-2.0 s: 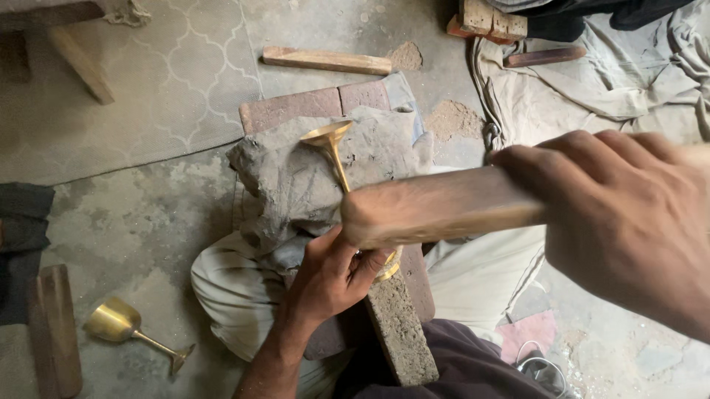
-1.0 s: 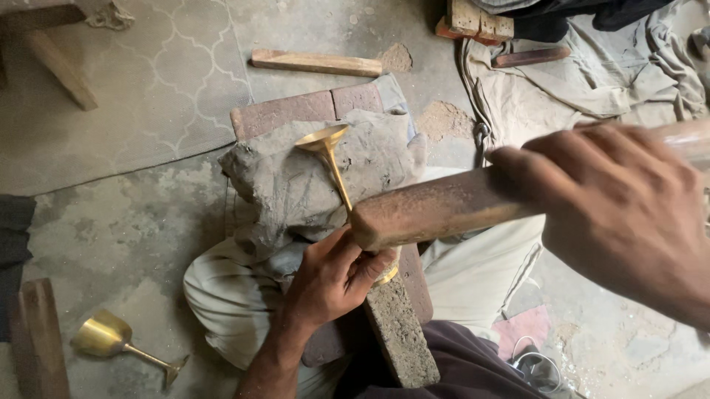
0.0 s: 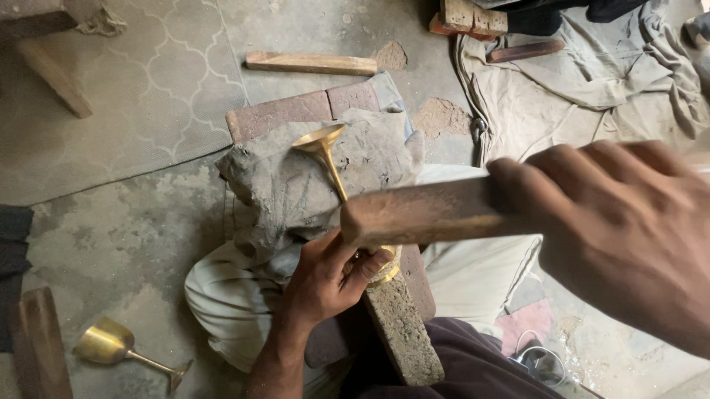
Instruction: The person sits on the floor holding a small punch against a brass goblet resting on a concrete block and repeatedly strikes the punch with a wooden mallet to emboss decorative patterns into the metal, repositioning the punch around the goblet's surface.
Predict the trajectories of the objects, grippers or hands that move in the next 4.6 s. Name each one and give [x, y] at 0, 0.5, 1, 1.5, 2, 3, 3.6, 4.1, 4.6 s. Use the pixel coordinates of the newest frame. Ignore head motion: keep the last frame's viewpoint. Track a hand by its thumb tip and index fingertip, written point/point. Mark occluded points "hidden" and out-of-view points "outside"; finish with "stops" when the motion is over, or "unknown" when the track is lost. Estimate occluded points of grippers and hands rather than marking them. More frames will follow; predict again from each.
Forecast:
wooden mallet stick: [510, 204] [507, 204] [507, 218] [506, 211] [519, 104] [449, 80] [475, 128] [479, 117] [491, 142]
small metal punch: hidden hidden [270, 287] [307, 249] [338, 229] [356, 220] [365, 225] [366, 223] [374, 229]
left hand: [382, 263]/[375, 230] [373, 253]/[367, 241] [284, 281]/[267, 271] [333, 252]/[308, 236] [360, 238]/[338, 218] [379, 230]/[357, 222] [384, 234]/[362, 220] [384, 237]/[363, 212] [388, 242]/[366, 223]
right hand: [533, 192]/[506, 169] [534, 188]/[506, 165] [495, 231]/[508, 215] [488, 220]/[490, 215] [511, 154]/[521, 106] [493, 82]/[445, 50] [509, 99]/[469, 76] [515, 103]/[482, 93] [530, 127]/[489, 105]

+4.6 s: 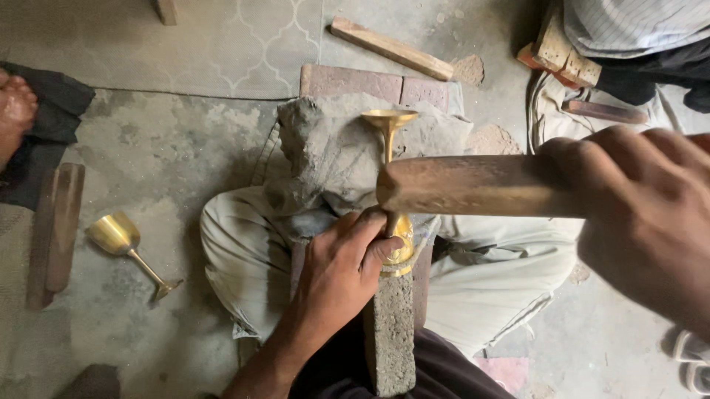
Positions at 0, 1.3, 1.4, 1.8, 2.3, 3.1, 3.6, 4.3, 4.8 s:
wooden mallet stick: [538, 185] [541, 203] [546, 199] [550, 204] [551, 226] [553, 152] [525, 172] [568, 182] [565, 232]
small metal punch: [390, 225] [390, 230] [391, 229] [393, 231] [393, 238] [399, 213] [389, 213] [408, 218] [432, 235]
left hand: [399, 242]/[385, 217] [402, 250]/[386, 227] [402, 251]/[387, 227] [400, 253]/[388, 228] [400, 246]/[398, 221] [404, 239]/[395, 206] [391, 239]/[385, 208] [399, 246]/[402, 212] [413, 240]/[427, 225]
right hand: [583, 185]/[551, 148] [595, 212]/[563, 174] [594, 212]/[565, 174] [584, 213]/[569, 175] [595, 226]/[577, 191] [566, 190]/[570, 142] [554, 193]/[538, 156] [560, 221]/[564, 182] [563, 233]/[575, 211]

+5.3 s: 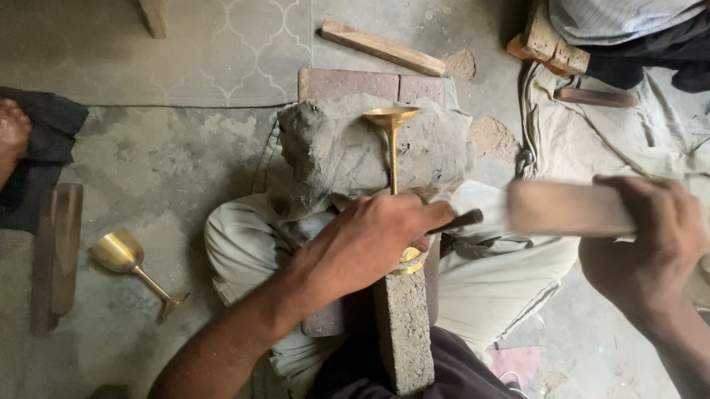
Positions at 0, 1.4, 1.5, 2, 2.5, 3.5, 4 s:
wooden mallet stick: [605, 211] [593, 126] [554, 157] [569, 180] [639, 168] [581, 317] [526, 350]
small metal punch: [446, 225] [413, 206] [413, 213] [409, 209] [367, 220] [459, 251] [440, 276]
left hand: [424, 226]/[447, 209] [422, 234]/[406, 209] [422, 235]/[406, 210] [422, 226]/[411, 204] [395, 227]/[376, 212] [442, 266]/[465, 247] [416, 255]/[457, 271]
right hand: [592, 207]/[611, 177] [603, 137]/[581, 113] [600, 138]/[571, 123] [612, 172]/[594, 153] [643, 202]/[650, 156] [532, 342]/[591, 319] [492, 349]/[529, 342]

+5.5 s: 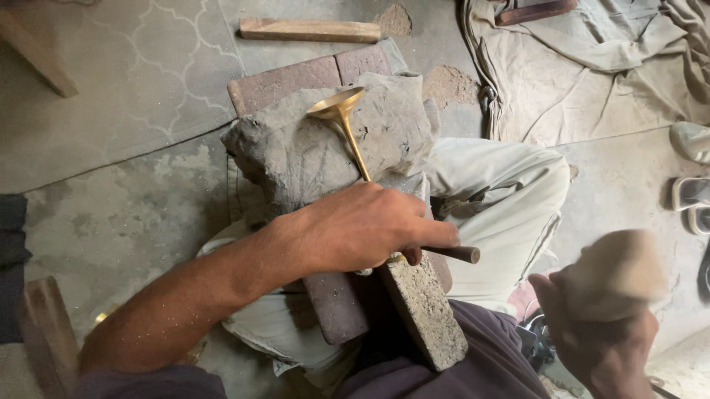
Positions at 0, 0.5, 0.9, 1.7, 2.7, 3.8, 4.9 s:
wooden mallet stick: [610, 283] [565, 272] [652, 289] [668, 288] [577, 213] [488, 101] [336, 73]
small metal punch: [442, 250] [441, 238] [444, 249] [439, 247] [306, 217] [375, 199] hidden
left hand: [408, 238]/[456, 241] [424, 249]/[448, 228] [416, 242]/[456, 241] [427, 260]/[451, 240] [326, 219]/[308, 205] [392, 209]/[372, 193] [304, 316]/[299, 320]
right hand: [542, 285]/[566, 265] [565, 283]/[579, 265] [553, 281]/[577, 265] [569, 276]/[588, 271] [545, 250]/[586, 222] [528, 75]/[503, 54] [367, 83]/[340, 48]

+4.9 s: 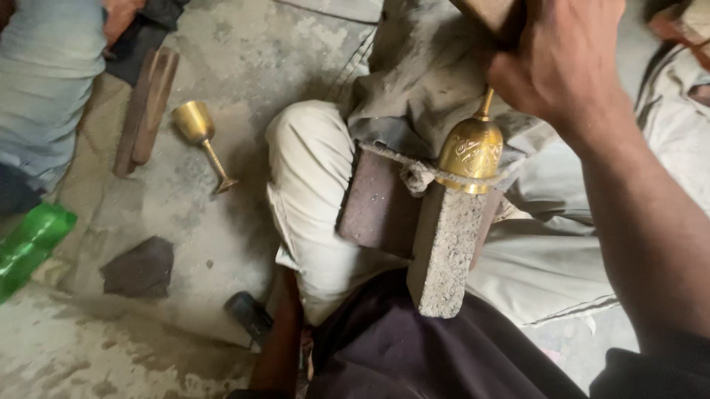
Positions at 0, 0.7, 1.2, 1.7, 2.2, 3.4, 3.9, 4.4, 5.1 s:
wooden mallet stick: [499, 20] outside [568, 242] [616, 383] [610, 363] [615, 289] [611, 244] outside outside
small metal punch: hidden hidden hidden hidden hidden [341, 179] [408, 153] [434, 165] [414, 172]
left hand: [314, 226]/[308, 226] [321, 210]/[317, 216] [286, 209]/[283, 218] [229, 210]/[227, 217] [386, 155]/[418, 151] [344, 165]/[339, 152] [429, 169]/[414, 148] [448, 181]/[439, 162] [431, 191]/[418, 174]
right hand: [519, 49]/outside [509, 92]/[544, 30] [689, 349]/[699, 346] [581, 363]/[619, 364] [531, 350]/[555, 342] [563, 302]/[587, 290] [540, 268]/[579, 256] [641, 177]/[689, 120] [638, 155]/[626, 100]

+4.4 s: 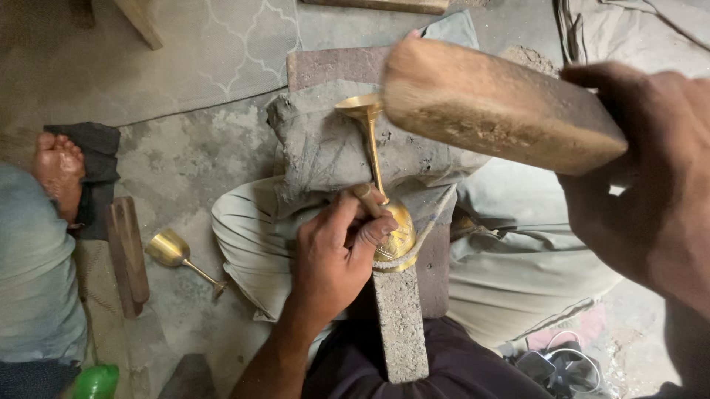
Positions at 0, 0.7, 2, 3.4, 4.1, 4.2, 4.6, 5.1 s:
wooden mallet stick: [544, 122] [503, 132] [545, 171] [441, 219] [457, 300] [448, 351] stops
small metal punch: [375, 208] [361, 222] [381, 215] [349, 257] [342, 201] [343, 199] [330, 184] [290, 184]
engraved brass goblet: [379, 186] [379, 186] [379, 186] [379, 186] [379, 186] [379, 186] [385, 202] [408, 223]
knotted white rope loop: [399, 262] [399, 262] [399, 262] [387, 257] [381, 187] [378, 182] [346, 205] [314, 224]
left hand: [394, 219]/[379, 202] [383, 234]/[367, 220] [381, 229]/[378, 212] [353, 263]/[346, 243] [351, 208]/[346, 184] [352, 211]/[346, 182] [339, 189]/[334, 172] [300, 193]/[300, 176]
right hand: [569, 144]/[579, 81] [542, 139]/[501, 96] [567, 175]/[553, 148] [427, 245]/[430, 184] [448, 273]/[498, 233] [401, 251]/[436, 199] [476, 254]/[428, 208] [457, 272]/[501, 206]

